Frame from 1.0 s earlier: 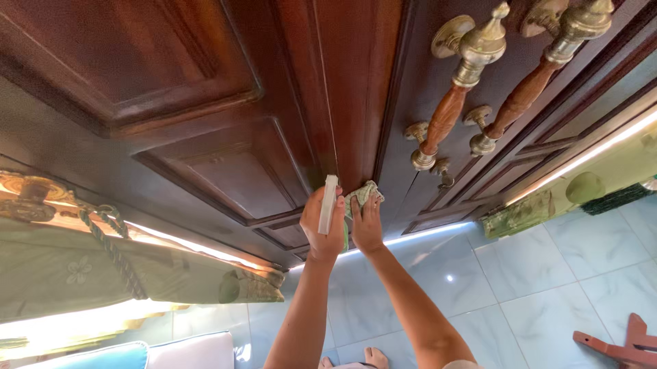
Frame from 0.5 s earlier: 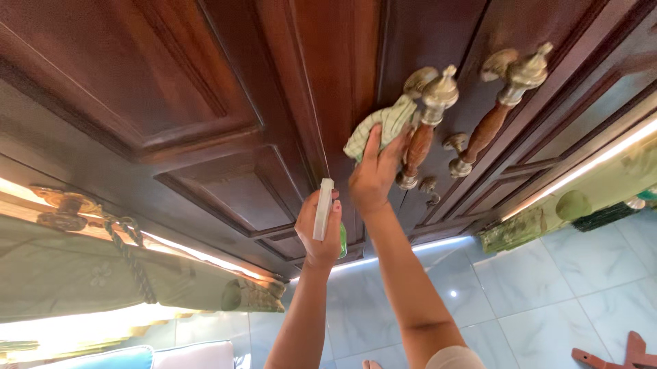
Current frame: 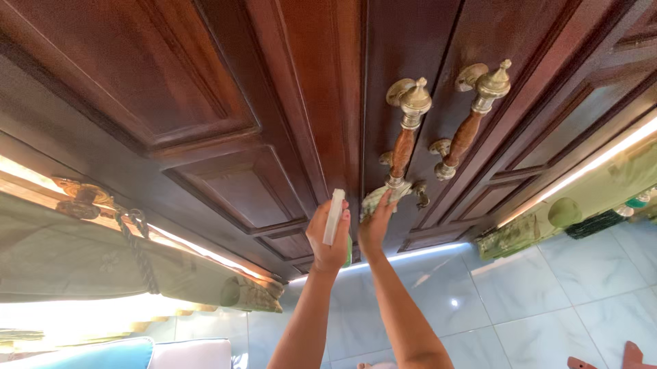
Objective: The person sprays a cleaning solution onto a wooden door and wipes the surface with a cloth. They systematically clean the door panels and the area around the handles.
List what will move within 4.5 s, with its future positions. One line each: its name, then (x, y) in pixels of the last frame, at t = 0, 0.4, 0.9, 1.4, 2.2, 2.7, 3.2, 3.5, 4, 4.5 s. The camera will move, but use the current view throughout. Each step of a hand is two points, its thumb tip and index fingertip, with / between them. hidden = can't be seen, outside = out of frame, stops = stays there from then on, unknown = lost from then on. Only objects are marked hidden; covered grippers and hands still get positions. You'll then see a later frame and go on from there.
green spray bottle with white nozzle: (337, 225) (363, 222) (430, 223) (525, 192) (561, 144) (569, 127) (597, 113) (574, 102) (559, 119) (598, 105)
light green checked cloth: (384, 198) (400, 185) (470, 171) (547, 88) (543, 65) (530, 74) (524, 119) outside (507, 94) outside
left hand: (344, 213)/(341, 202) (376, 216)/(373, 204) (445, 217)/(443, 205) (541, 182)/(536, 165) (576, 124)/(567, 110) (585, 105)/(573, 93) (606, 81)/(593, 73) (581, 64)/(565, 59) (564, 87)/(551, 78) (609, 71)/(595, 60)
right hand: (369, 213)/(387, 188) (379, 197)/(398, 172) (455, 185)/(468, 159) (521, 114)/(518, 92) (507, 101)/(508, 77) (513, 113)/(515, 104) (522, 148)/(505, 142) (588, 16)/(573, 8) (512, 123)/(490, 115) (568, 25)/(559, 9)

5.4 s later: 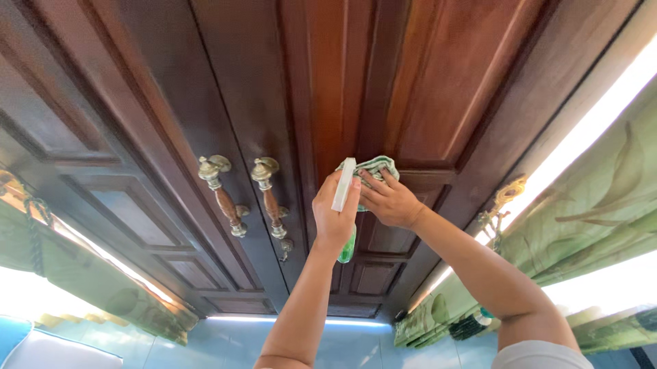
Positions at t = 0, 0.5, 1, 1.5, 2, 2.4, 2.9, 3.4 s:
green spray bottle with white nozzle: (345, 207) (357, 200) (373, 204) (412, 209) (436, 218) (432, 219) (413, 224) (390, 235)
light green checked cloth: (372, 176) (487, 88) (479, 116) (462, 175) (466, 193) (500, 141) (446, 200) (406, 188)
left hand: (355, 182)/(351, 172) (368, 176)/(365, 167) (386, 182)/(383, 172) (429, 189)/(428, 179) (454, 200)/(453, 187) (450, 201)/(449, 189) (427, 206)/(426, 196) (401, 216)/(399, 204)
right hand: (366, 203)/(352, 191) (466, 114)/(461, 86) (463, 131)/(464, 105) (437, 191)/(459, 168) (431, 204)/(454, 189) (446, 155)/(493, 135) (413, 208)/(437, 194) (380, 208)/(381, 185)

